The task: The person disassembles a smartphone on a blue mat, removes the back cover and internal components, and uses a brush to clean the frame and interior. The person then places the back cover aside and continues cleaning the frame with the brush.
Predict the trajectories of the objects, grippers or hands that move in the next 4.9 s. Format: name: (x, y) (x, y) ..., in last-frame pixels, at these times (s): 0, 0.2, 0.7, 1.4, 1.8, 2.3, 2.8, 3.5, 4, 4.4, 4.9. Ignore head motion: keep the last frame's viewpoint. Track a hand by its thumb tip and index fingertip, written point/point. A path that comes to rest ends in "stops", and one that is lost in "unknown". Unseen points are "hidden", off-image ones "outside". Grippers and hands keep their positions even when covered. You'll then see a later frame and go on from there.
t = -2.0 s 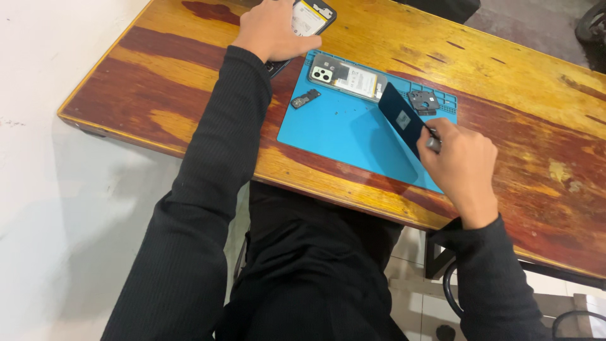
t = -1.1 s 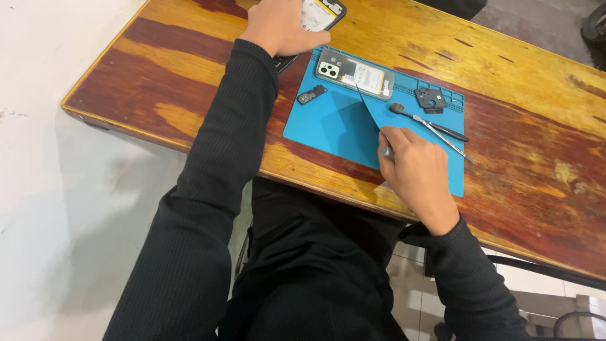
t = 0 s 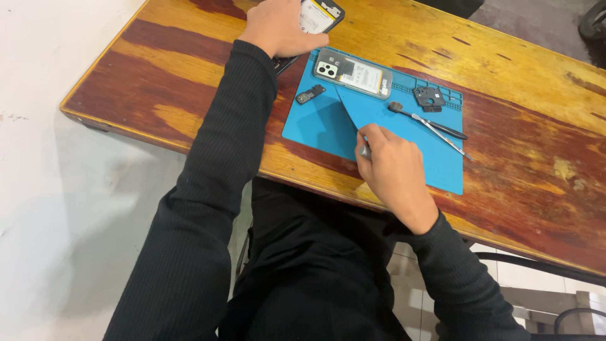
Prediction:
opened smartphone body with screen and battery: (304, 30) (304, 32) (305, 31) (304, 33) (304, 34) (318, 52) (377, 116) (385, 105) (373, 66) (375, 69) (370, 61)
dark phone back cover with white sticker: (351, 118) (346, 120) (349, 128) (330, 123) (397, 100) (510, 97) (512, 115) stops
black plastic phone midframe: (304, 30) (304, 32) (305, 31) (304, 33) (304, 34) (318, 52) (377, 116) (385, 105) (373, 66) (375, 69) (370, 61)
silver precision screwdriver: (365, 150) (364, 154) (354, 153) (345, 155) (421, 108) (538, 124) (533, 109) (445, 104) hidden hidden hidden
left hand: (318, 40)/(302, 11) (319, 42)/(302, 4) (319, 42)/(301, 3) (321, 44)/(298, 6) (320, 47)/(298, 10) (331, 68)/(317, 30) (378, 140)/(399, 98) (383, 133)/(404, 82) (387, 47)/(386, 66) (390, 49)/(385, 57) (379, 43)/(374, 43)
right hand: (360, 139)/(365, 139) (357, 142)/(364, 140) (347, 144)/(352, 141) (336, 147)/(343, 143) (410, 109)/(413, 107) (523, 94)/(522, 101) (506, 108)/(517, 118) (437, 113)/(434, 99) (435, 117)/(440, 103) (427, 133)/(436, 127) (421, 138)/(424, 131)

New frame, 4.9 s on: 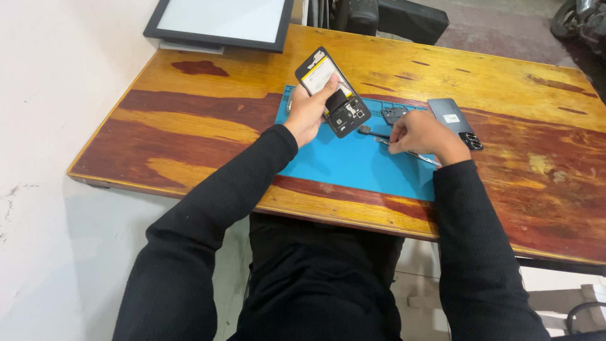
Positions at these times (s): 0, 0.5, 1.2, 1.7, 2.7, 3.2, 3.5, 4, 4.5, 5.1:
opened smartphone body with screen and battery: (332, 92) (328, 94) (369, 90) (361, 118) (351, 113) (353, 111) (355, 111) (344, 104) (340, 99) (340, 99)
black plastic phone midframe: (332, 92) (328, 94) (369, 90) (361, 118) (351, 113) (353, 111) (355, 111) (344, 104) (340, 99) (340, 99)
thin metal pry tool: (413, 152) (404, 151) hidden hidden hidden hidden hidden (364, 124) (365, 114) (365, 110)
left hand: (335, 77)/(334, 76) (321, 77)/(332, 77) (323, 64)/(350, 97) (358, 83)/(383, 132) (352, 92)/(366, 108) (357, 99)/(362, 109) (361, 105)/(364, 105) (349, 93)/(358, 102) (346, 86)/(353, 97) (344, 82)/(353, 100)
right hand: (394, 152)/(396, 145) (385, 146)/(391, 138) (397, 89)/(400, 94) (394, 82)/(382, 93) (371, 93)/(365, 108) (375, 90)/(371, 108) (379, 92)/(374, 108) (335, 149)/(356, 79) (340, 140)/(345, 104) (337, 159)/(357, 125)

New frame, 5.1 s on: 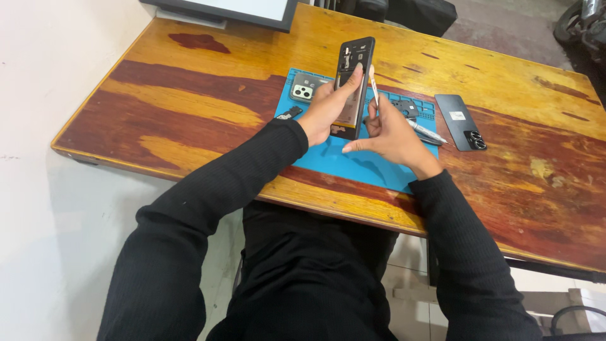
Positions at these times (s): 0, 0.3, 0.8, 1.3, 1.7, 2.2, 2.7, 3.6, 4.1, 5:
opened smartphone body with screen and battery: (351, 89) (348, 86) (351, 88) (359, 84) (358, 84) (355, 82) (353, 81) (368, 99) (362, 87) (337, 62)
black plastic phone midframe: (351, 89) (348, 86) (351, 88) (359, 84) (358, 84) (355, 82) (353, 81) (368, 99) (362, 87) (337, 62)
thin metal pry tool: (377, 102) (372, 104) (378, 130) (375, 140) (374, 126) (363, 128) (363, 126) hidden hidden (372, 137)
left hand: (357, 71)/(364, 91) (352, 68)/(360, 88) (357, 72)/(362, 89) (369, 78)/(368, 82) (365, 74)/(363, 88) (362, 72)/(362, 87) (361, 70)/(361, 89) (378, 96)/(374, 97) (369, 80)/(369, 88) (336, 49)/(353, 65)
right hand: (343, 151)/(367, 117) (341, 147)/(363, 119) (346, 143)/(368, 127) (349, 140)/(353, 132) (346, 136)/(366, 132) (340, 133)/(360, 146) (336, 129)/(360, 136) (332, 155)/(341, 132) (335, 138)/(362, 149) (360, 107)/(350, 120)

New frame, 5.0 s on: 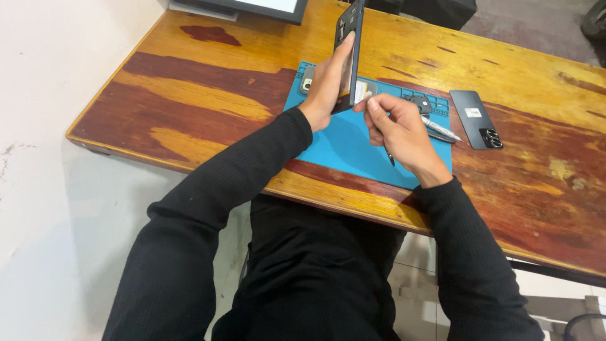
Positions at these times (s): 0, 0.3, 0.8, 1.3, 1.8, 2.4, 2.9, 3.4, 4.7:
opened smartphone body with screen and battery: (347, 55) (353, 60) (352, 60) (357, 60) (360, 67) (350, 58) (357, 61) stops
black plastic phone midframe: (347, 55) (353, 60) (352, 60) (357, 60) (360, 67) (350, 58) (357, 61) stops
thin metal pry tool: (382, 133) (370, 107) (371, 107) (378, 141) (369, 117) (371, 112) (373, 104) (382, 136) (375, 130)
left hand: (347, 41)/(364, 58) (358, 47)/(361, 66) (360, 47)/(359, 62) (364, 49)/(365, 64) (366, 54)/(364, 77) (352, 44)/(364, 60) (361, 49)/(364, 68) stops
right hand: (370, 102)/(359, 115) (366, 101)/(358, 118) (367, 102)/(361, 120) (355, 125)/(363, 132) (350, 120)/(370, 137) (375, 103)/(366, 130) (370, 98)/(364, 124) (377, 94)/(370, 122) (343, 127)/(352, 116)

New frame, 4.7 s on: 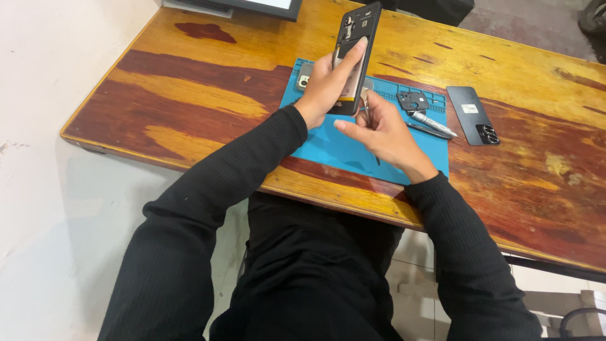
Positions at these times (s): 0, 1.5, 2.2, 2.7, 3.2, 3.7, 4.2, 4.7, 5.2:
opened smartphone body with screen and battery: (353, 60) (343, 60) (350, 61) (335, 62) (328, 76) (333, 79) (336, 81) stops
black plastic phone midframe: (353, 60) (343, 60) (350, 61) (335, 62) (328, 76) hidden hidden hidden hidden
thin metal pry tool: (370, 127) (364, 112) (373, 111) (380, 111) (377, 117) stops
left hand: (359, 48)/(362, 67) (345, 46)/(354, 71) (349, 47)/(360, 66) (338, 43)/(342, 49) (333, 43)/(333, 68) (350, 51)/(350, 70) (357, 59)/(325, 72) (359, 66)/(333, 73) (332, 43)/(334, 59)
right hand: (338, 125)/(347, 114) (343, 113)/(355, 120) (351, 106)/(359, 112) (354, 115)/(369, 107) (359, 123)/(358, 106) (362, 121)/(364, 104) (364, 126)/(364, 114) (366, 128)/(375, 125) (365, 130)/(367, 117)

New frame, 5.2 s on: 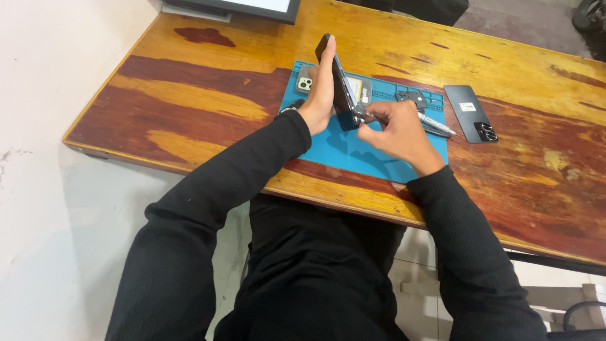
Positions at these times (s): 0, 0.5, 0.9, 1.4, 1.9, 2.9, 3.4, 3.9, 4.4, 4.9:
opened smartphone body with screen and battery: (338, 82) (347, 86) (358, 90) (370, 93) (376, 96) (380, 101) (372, 97) (353, 89) (338, 87) (347, 86)
black plastic phone midframe: hidden hidden hidden hidden hidden hidden (395, 92) (376, 82) (418, 80) (472, 111)
thin metal pry tool: (373, 116) (383, 113) (391, 103) (406, 94) (415, 92) (428, 80) (434, 73) (405, 89) (450, 77) (502, 102)
left hand: (329, 45)/(331, 60) (347, 49)/(348, 64) (359, 56)/(362, 54) (380, 114)/(372, 64) (387, 122)/(376, 59) (388, 132)/(379, 64) (380, 120)/(372, 57) (366, 92)/(366, 66) (345, 81)/(353, 76) (344, 80)/(364, 84)
right hand: (363, 130)/(365, 117) (363, 118)/(368, 108) (373, 108)/(378, 94) (389, 99)/(392, 85) (399, 92)/(401, 75) (412, 85)/(410, 74) (415, 72)/(411, 66) (389, 90)/(393, 91) (443, 81)/(440, 83) (492, 107)/(491, 111)

